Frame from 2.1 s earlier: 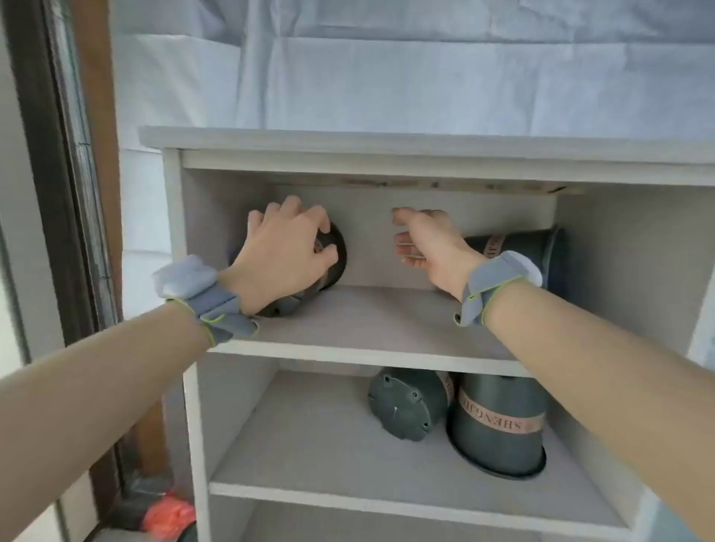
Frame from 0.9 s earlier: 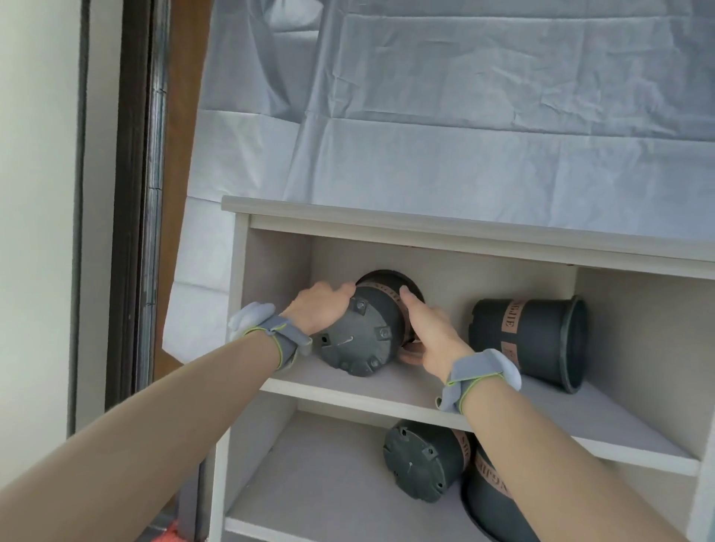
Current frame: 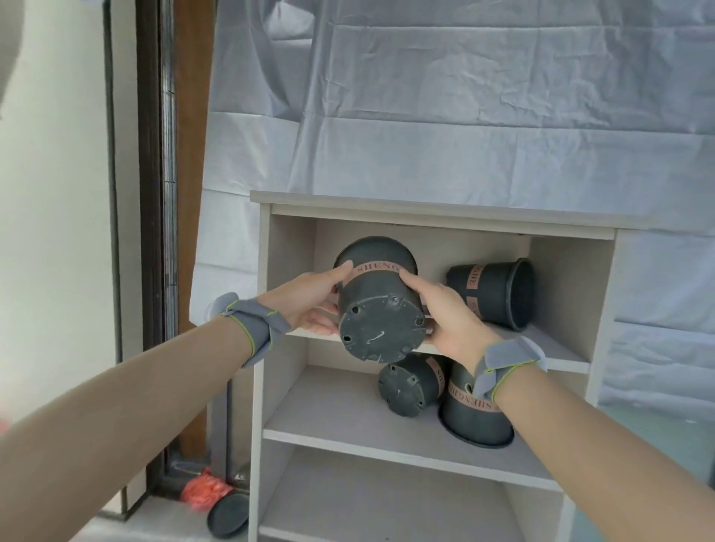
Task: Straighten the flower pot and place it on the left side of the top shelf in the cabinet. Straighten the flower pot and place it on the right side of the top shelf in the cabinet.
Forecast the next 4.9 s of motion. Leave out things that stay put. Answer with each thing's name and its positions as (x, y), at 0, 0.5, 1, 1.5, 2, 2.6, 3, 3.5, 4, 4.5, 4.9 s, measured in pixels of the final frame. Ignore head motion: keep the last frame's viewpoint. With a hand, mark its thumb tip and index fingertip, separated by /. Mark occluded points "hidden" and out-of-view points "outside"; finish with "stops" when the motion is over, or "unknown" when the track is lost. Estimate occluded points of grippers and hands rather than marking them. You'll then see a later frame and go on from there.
dark green flower pot: (380, 298) (376, 287) (370, 287) (367, 281) (370, 279) stops
dark green flower pot: (492, 293) (492, 293) (492, 293) (492, 293) (492, 293) (492, 293) (492, 293) (488, 288) (494, 286) (504, 284) (501, 292)
left hand: (356, 262)/(353, 296) (364, 302)/(346, 261) (359, 303)/(347, 261) (354, 298)/(343, 288) (353, 293)/(345, 290) (378, 277)/(367, 288) (458, 296)/(459, 301) (472, 307)/(475, 296) (461, 266)/(452, 255) (444, 244)/(449, 273) (451, 258)/(455, 280)
right hand: (395, 273)/(398, 287) (380, 300)/(414, 264) (370, 302)/(405, 265) (367, 296)/(396, 272) (369, 296)/(394, 280) (438, 273)/(435, 292) (511, 282)/(515, 282) (502, 294)/(507, 304) (538, 285)/(547, 299) (570, 278)/(574, 299) (579, 278)/(574, 295)

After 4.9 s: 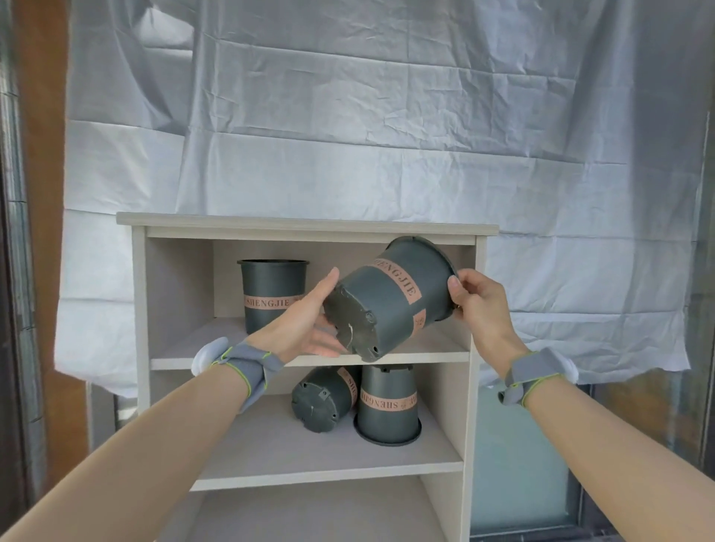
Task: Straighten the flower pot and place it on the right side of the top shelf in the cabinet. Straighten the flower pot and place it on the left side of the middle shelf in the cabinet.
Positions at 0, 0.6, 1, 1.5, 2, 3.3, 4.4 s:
dark green flower pot: (391, 298) (390, 320) (389, 317) (387, 309) (383, 301) (378, 297) (378, 297)
left hand: (339, 271)/(350, 292) (385, 311)/(360, 284) (380, 312)/(358, 273) (372, 329)/(355, 311) (356, 325)/(351, 311) (343, 356)/(344, 376) (328, 387)/(313, 376)
right hand: (451, 280)/(449, 295) (429, 278)/(430, 273) (404, 312)/(432, 277) (400, 314)/(420, 297) (392, 312)/(412, 301) (381, 345)/(382, 367) (340, 398)/(341, 408)

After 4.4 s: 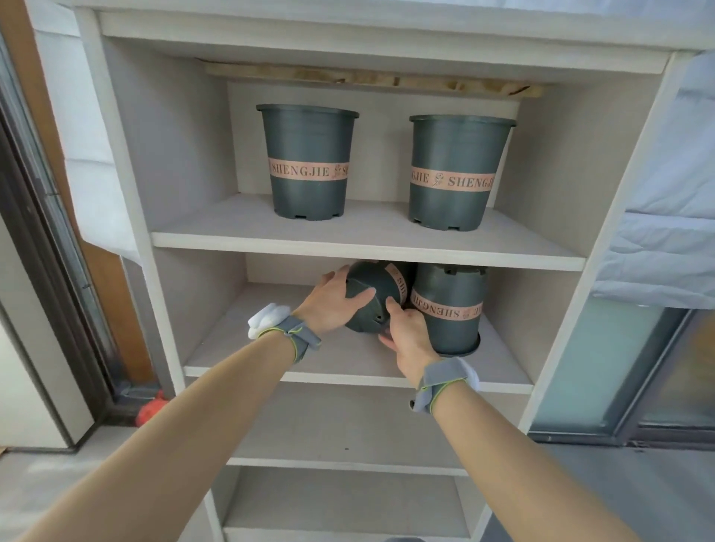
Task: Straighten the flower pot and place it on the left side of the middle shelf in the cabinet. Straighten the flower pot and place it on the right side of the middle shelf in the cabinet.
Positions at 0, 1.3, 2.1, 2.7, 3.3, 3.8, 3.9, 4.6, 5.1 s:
dark green flower pot: (374, 296) (327, 351) (305, 339) (294, 327) (298, 305) (303, 295) stops
left hand: (376, 289)/(356, 273) (331, 322)/(315, 344) (260, 375)/(259, 321) (283, 363)/(268, 315) (287, 323)/(268, 295) (291, 304)/(272, 282) (290, 306)/(271, 284) (345, 293)/(324, 311) (438, 314)/(421, 290)
right hand: (388, 301)/(387, 311) (354, 328)/(369, 334) (313, 357)/(351, 313) (295, 343)/(338, 296) (294, 318)/(334, 278) (297, 299)/(334, 267) (298, 301)/(334, 268) (403, 302)/(399, 322) (479, 306)/(490, 298)

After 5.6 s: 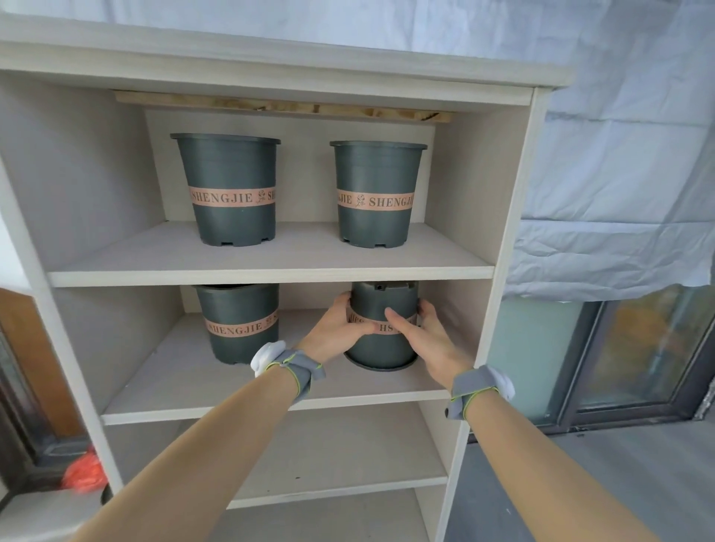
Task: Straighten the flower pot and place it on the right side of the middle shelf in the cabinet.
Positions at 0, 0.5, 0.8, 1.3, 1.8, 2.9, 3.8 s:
dark green flower pot: (382, 324) (379, 342) (377, 356) (388, 380) (380, 371) (372, 347) (368, 321)
left hand: (380, 328)/(361, 298) (324, 343)/(345, 309) (329, 349)/(345, 326) (325, 350)/(338, 375) (320, 350)/(326, 354) (352, 381)/(326, 349) (348, 327)/(336, 312)
right hand: (385, 311)/(408, 298) (385, 334)/(413, 313) (400, 344)/(418, 338) (434, 371)/(421, 378) (441, 350)/(418, 367) (373, 380)/(411, 324) (374, 332)/(395, 303)

